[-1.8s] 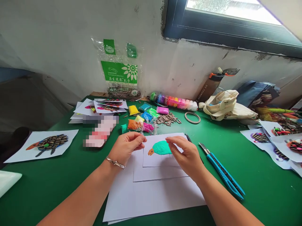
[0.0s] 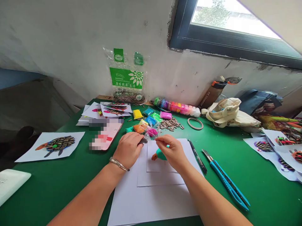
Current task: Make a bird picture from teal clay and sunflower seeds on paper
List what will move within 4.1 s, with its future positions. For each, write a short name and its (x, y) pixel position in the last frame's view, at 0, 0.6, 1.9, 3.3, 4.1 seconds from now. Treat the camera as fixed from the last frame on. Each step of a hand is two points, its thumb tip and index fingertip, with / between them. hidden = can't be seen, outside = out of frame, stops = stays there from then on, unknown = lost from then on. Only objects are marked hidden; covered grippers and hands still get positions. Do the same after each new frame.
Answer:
small plastic bag of dark gray clay: (143, 141) (150, 144) (153, 147) (150, 144) (148, 149)
left hand: (141, 143)/(145, 138) (148, 146)/(153, 140) (153, 150)/(157, 145) (150, 146)/(153, 141) (154, 150)/(156, 140)
right hand: (157, 141)/(154, 143) (158, 142)/(156, 143) (152, 151)/(150, 149) (154, 146)/(154, 150) (155, 148)/(153, 153)

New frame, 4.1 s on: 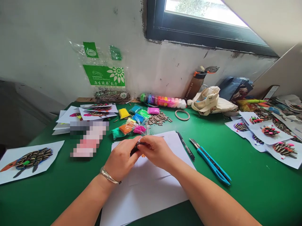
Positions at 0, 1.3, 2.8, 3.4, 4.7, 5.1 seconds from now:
left hand: (141, 149)/(142, 138) (141, 149)/(143, 147) (141, 150)/(143, 143) (139, 148)/(140, 143) (144, 151)/(146, 142) (143, 151)/(145, 151)
right hand: (142, 146)/(141, 151) (144, 146)/(144, 151) (148, 147)/(148, 150) (144, 146)/(142, 149) (145, 145)/(145, 150) (145, 150)/(145, 153)

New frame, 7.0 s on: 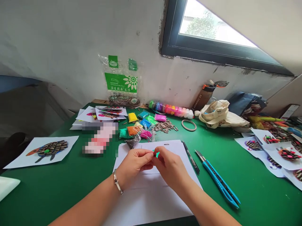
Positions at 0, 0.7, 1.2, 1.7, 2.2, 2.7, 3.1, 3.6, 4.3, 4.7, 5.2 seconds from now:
small pinch of dark gray clay: hidden (153, 155) (155, 155) (155, 157) (155, 157) (154, 156) (154, 155) (153, 154) (156, 153) (160, 149) (162, 148)
left hand: (156, 154)/(159, 158) (155, 149)/(155, 159) (157, 152)/(156, 162) (157, 153)/(157, 162) (158, 155)/(158, 163) (158, 158)/(156, 168) (157, 158)/(155, 163) (153, 154)/(155, 155) (153, 153)/(151, 160) (153, 151)/(152, 154) (153, 151)/(152, 152)
right hand: (155, 158)/(154, 158) (155, 157)/(151, 158) (156, 158)/(152, 156) (157, 156)/(154, 160) (157, 158)/(154, 159) (158, 161)/(155, 163) (158, 158)/(154, 162) (158, 155)/(153, 154) (158, 151)/(157, 159) (161, 147)/(159, 150) (163, 146)/(160, 142)

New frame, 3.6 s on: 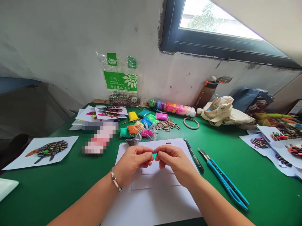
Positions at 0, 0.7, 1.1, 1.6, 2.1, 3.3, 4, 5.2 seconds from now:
small pinch of dark gray clay: (154, 153) (157, 151) (161, 148) stops
left hand: (155, 153)/(156, 154) (154, 152)/(152, 159) (154, 149)/(153, 153) (154, 149)/(153, 151) (155, 149)/(152, 154) (154, 148)/(153, 150) (154, 149)/(151, 154) (152, 148)/(150, 153)
right hand: (159, 154)/(155, 153) (159, 150)/(158, 158) (162, 146)/(161, 149) (164, 144)/(161, 141) (165, 145)/(163, 144) (164, 145)/(161, 142) (164, 145)/(163, 149) (164, 146)/(162, 148)

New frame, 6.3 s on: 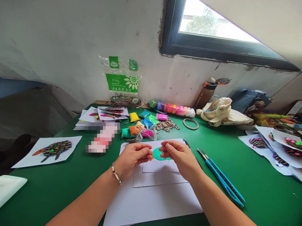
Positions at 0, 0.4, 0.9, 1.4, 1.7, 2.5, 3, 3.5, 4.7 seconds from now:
small pinch of dark gray clay: (165, 146) (164, 147) (163, 146) (163, 148) (158, 150) (150, 150) (157, 154) (159, 148) (162, 148)
left hand: (153, 147)/(153, 148) (153, 146)/(149, 154) (153, 146)/(152, 153) (150, 145)/(152, 149) (150, 146)/(154, 150) (150, 146)/(150, 152) (148, 142)/(147, 152) (151, 148)/(153, 148) (153, 145)/(150, 151)
right hand: (165, 144)/(161, 144) (165, 145)/(164, 150) (164, 144)/(161, 147) (164, 146)/(161, 144) (160, 153)/(154, 151) (158, 158)/(148, 152) (160, 148)/(157, 150) (164, 144)/(159, 145) (163, 145)/(162, 150)

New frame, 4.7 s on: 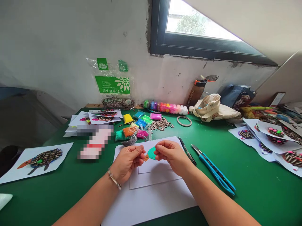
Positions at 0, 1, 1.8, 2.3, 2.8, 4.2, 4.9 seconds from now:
small pinch of dark gray clay: (156, 148) (166, 159) (168, 158) (167, 160) hidden hidden (167, 159)
right hand: (157, 145)/(157, 149) (167, 157)/(164, 158) (169, 157)/(167, 161) (169, 159)/(165, 160) (168, 159)/(163, 161) (168, 161)/(164, 163) (172, 162)/(164, 158)

